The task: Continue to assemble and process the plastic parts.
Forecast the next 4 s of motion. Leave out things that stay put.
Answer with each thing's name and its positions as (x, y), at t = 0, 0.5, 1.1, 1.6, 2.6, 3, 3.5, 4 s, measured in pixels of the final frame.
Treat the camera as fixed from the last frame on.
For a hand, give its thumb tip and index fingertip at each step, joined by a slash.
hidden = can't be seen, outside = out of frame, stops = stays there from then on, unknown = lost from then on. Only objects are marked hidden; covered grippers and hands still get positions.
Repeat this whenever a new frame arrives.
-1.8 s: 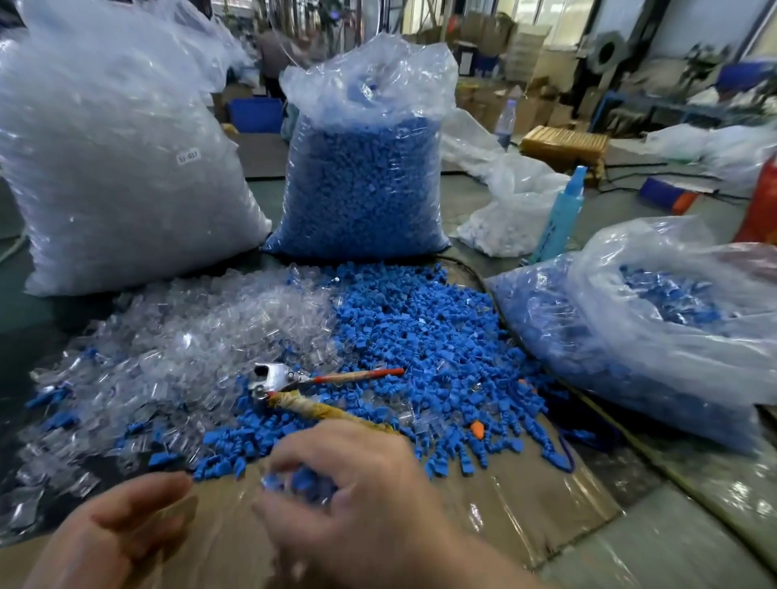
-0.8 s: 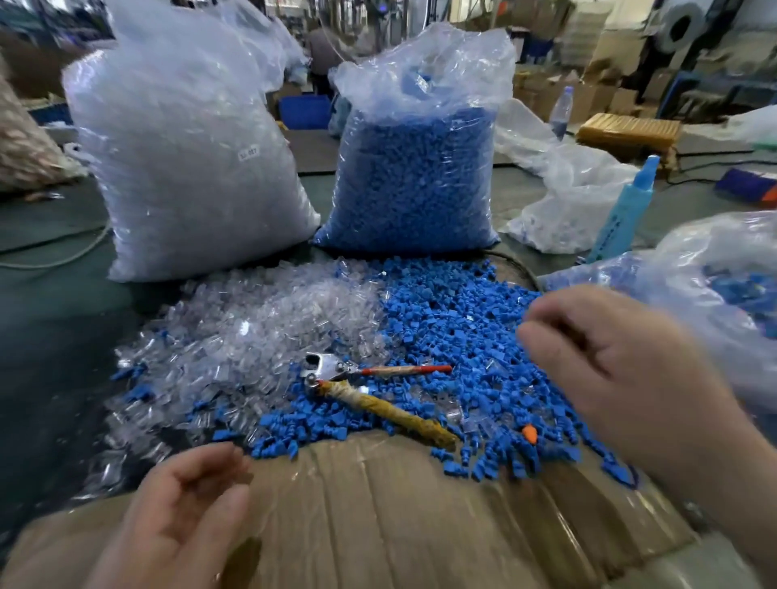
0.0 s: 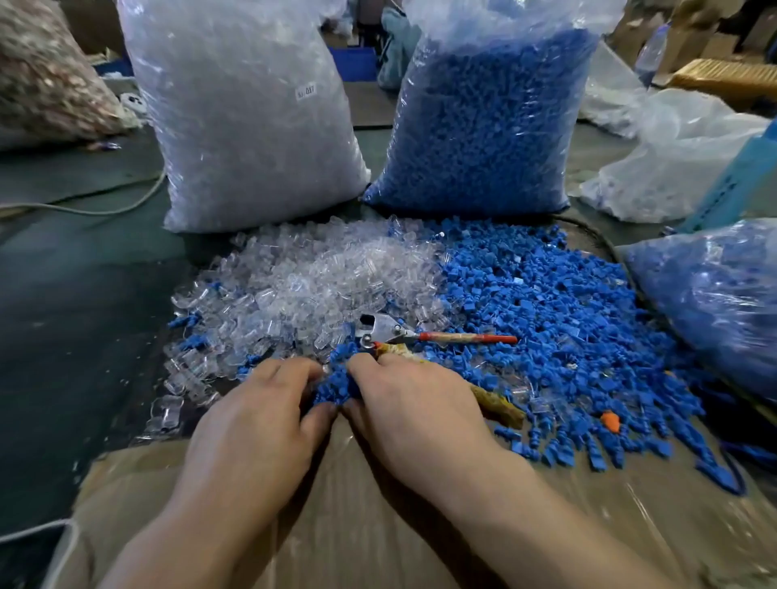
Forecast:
pliers with red and yellow handles: (420, 344) (420, 344) (420, 344) (420, 344) (420, 344) (403, 346) (411, 313) (392, 373)
small blue and clear plastic piece: hidden hidden hidden (329, 373) (342, 389) (337, 379) (332, 370) (326, 371)
left hand: (339, 398)/(326, 369) (339, 399)/(332, 379) (302, 370)/(317, 353) (325, 380)/(325, 363) (347, 395)/(342, 379) (335, 388)/(330, 381) (332, 380)/(327, 373) (323, 390)/(326, 373)
right hand: (351, 391)/(354, 381) (341, 384)/(361, 391) (358, 361)/(354, 365) (361, 353)/(360, 365) (344, 399)/(326, 385) (411, 372)/(419, 320) (427, 351)/(425, 315) (417, 410)/(398, 349)

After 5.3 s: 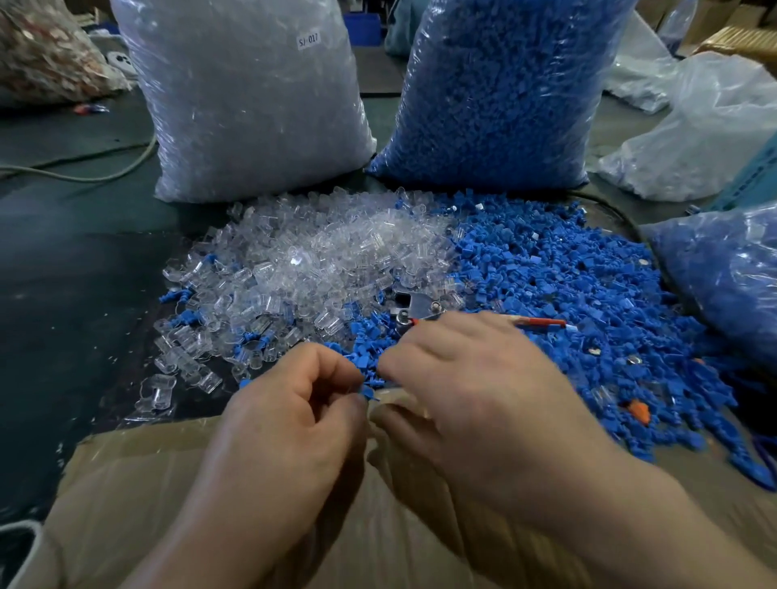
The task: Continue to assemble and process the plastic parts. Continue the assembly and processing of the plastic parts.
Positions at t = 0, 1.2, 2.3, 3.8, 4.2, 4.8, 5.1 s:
small blue and clear plastic piece: (365, 391) (382, 516) stops
small blue and clear plastic piece: hidden hidden hidden hidden hidden (350, 347) (361, 359)
left hand: (362, 399)/(368, 373) (385, 467)/(378, 433) (338, 384)/(348, 358) (329, 394)/(334, 356) (334, 391)/(332, 375) (362, 370)/(342, 325) (363, 378)/(363, 335)
right hand: (380, 394)/(392, 382) (338, 403)/(377, 374) (356, 359)/(367, 367) (366, 349)/(370, 360) (363, 355)/(364, 364) (372, 347)/(371, 344) (368, 360)/(360, 350)

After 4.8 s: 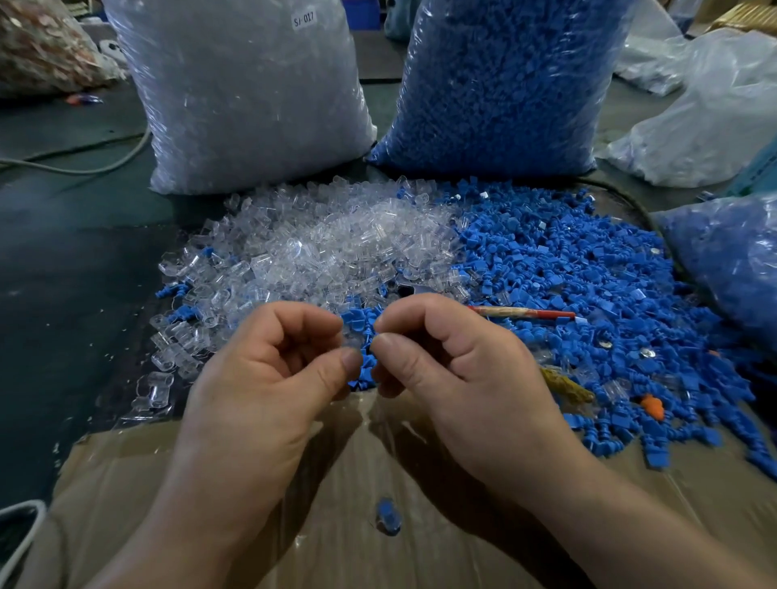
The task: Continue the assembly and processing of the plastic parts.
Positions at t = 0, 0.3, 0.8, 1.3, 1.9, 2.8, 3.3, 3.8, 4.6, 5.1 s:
pliers with red and yellow handles: (467, 312) (467, 312) (467, 312) (444, 323) (446, 322) (412, 351) (417, 354) (435, 318) (445, 318) (445, 318)
small blue and clear plastic piece: (351, 342) (363, 356) (364, 367) (344, 357) (341, 347) (333, 341) (334, 344) (346, 372) (369, 439) (386, 491)
left hand: (364, 367)/(342, 320) (365, 375)/(364, 330) (368, 383)/(373, 360) (343, 370)/(352, 352) (337, 365)/(342, 347) (326, 355)/(327, 331) (347, 350)/(331, 332) (347, 376)/(349, 353) (386, 362)/(377, 381) (390, 515)/(397, 475)
right hand: (373, 343)/(373, 340) (370, 356)/(362, 346) (375, 363)/(362, 361) (438, 347)/(458, 293) (445, 350)/(453, 296) (438, 390)/(414, 315) (427, 390)/(415, 333) (431, 352)/(438, 294) (376, 366)/(405, 399) (374, 403)/(416, 386)

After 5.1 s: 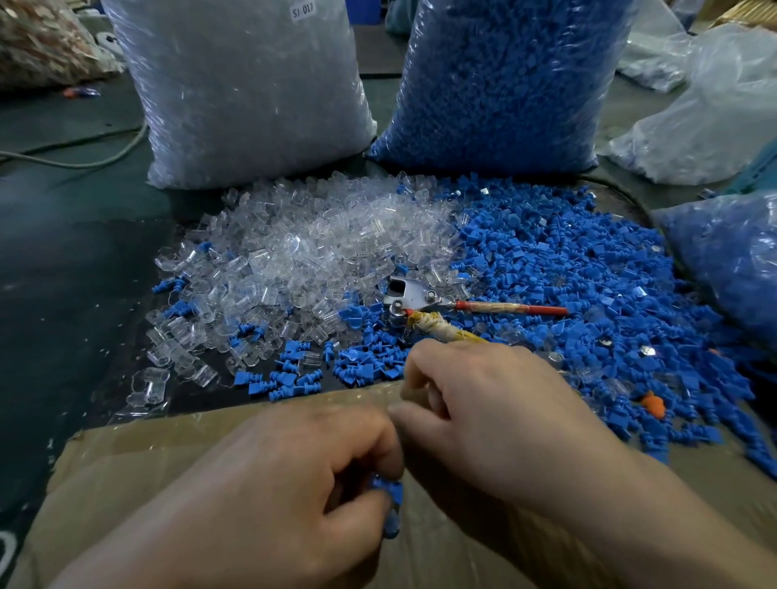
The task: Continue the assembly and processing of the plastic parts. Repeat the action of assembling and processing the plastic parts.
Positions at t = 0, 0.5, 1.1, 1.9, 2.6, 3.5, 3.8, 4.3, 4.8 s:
pliers with red and yellow handles: (447, 318) (447, 318) (447, 318) (447, 318) (447, 318) (449, 289) (409, 336) (410, 345) (419, 341)
small blue and clear plastic piece: hidden hidden (312, 331) (343, 342) (364, 366) (336, 339) (323, 329) (331, 330) (328, 336)
left hand: (391, 515)/(398, 474) (346, 376)/(313, 315) (326, 345)/(323, 318) (345, 351)/(344, 344) (363, 376)/(376, 357) (327, 353)/(335, 338) (314, 341)/(320, 326) (326, 354)/(332, 328) (329, 347)/(325, 332)
right hand: (375, 401)/(417, 384) (338, 382)/(372, 345) (372, 334)/(381, 351) (387, 341)/(382, 342) (371, 372)/(360, 358) (466, 324)/(470, 276) (440, 377)/(422, 309) (441, 382)/(408, 310) (436, 376)/(422, 318)

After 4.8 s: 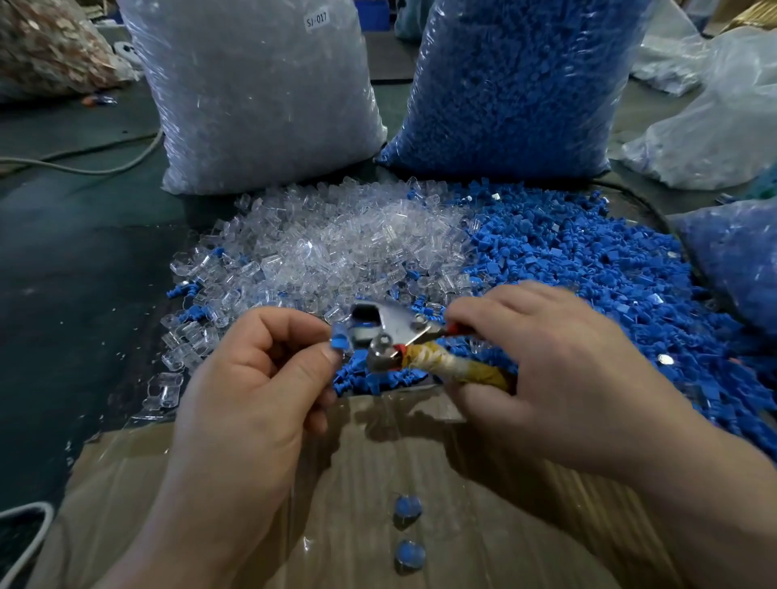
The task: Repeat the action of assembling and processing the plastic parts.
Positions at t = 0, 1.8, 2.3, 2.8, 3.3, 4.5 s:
pliers with red and yellow handles: (431, 347) (452, 317) stops
small blue and clear plastic piece: (340, 341) (426, 496) (450, 527) stops
left hand: (341, 353)/(338, 338) (437, 496)/(432, 477) (374, 373)/(344, 308) (360, 371)/(359, 346) (342, 353)/(333, 337) (351, 385)/(354, 358)
right hand: (448, 383)/(433, 324) (382, 401)/(410, 373) (352, 384)/(391, 351) (380, 360)/(391, 357) (396, 333)/(412, 339) (383, 342)/(388, 353)

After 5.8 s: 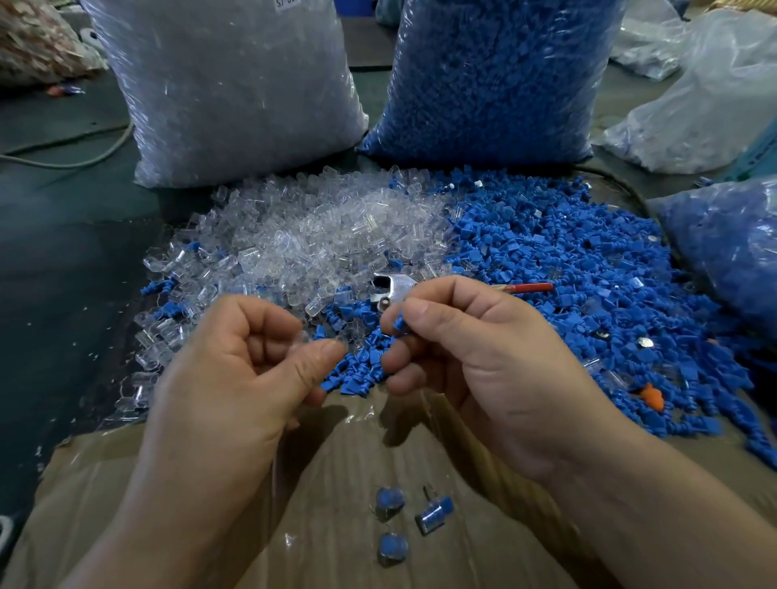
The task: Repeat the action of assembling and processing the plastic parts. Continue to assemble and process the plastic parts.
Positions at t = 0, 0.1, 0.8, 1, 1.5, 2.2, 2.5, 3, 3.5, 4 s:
pliers with red and yellow handles: (407, 288) (407, 288) (407, 288) (407, 288) (433, 311) (390, 337) (396, 333) (391, 339) (431, 303) (432, 298)
small blue and clear plastic piece: (303, 341) (327, 350) (353, 363) (349, 359) (345, 354) (310, 332) (313, 326) (310, 327) (355, 374) (371, 362)
left hand: (340, 354)/(307, 322) (349, 366)/(339, 325) (382, 384)/(370, 359) (355, 386)/(356, 356) (340, 368)/(345, 352) (306, 344)/(309, 324) (302, 344)/(309, 326) (324, 343)/(308, 323) (351, 377)/(357, 357) (364, 362)/(368, 346)
right hand: (400, 307)/(393, 318) (397, 312)/(392, 318) (364, 355)/(359, 349) (363, 354)/(351, 346) (437, 350)/(457, 267) (435, 378)/(417, 312) (437, 375)/(411, 298) (418, 379)/(416, 338) (432, 339)/(457, 284) (386, 370)/(389, 372)

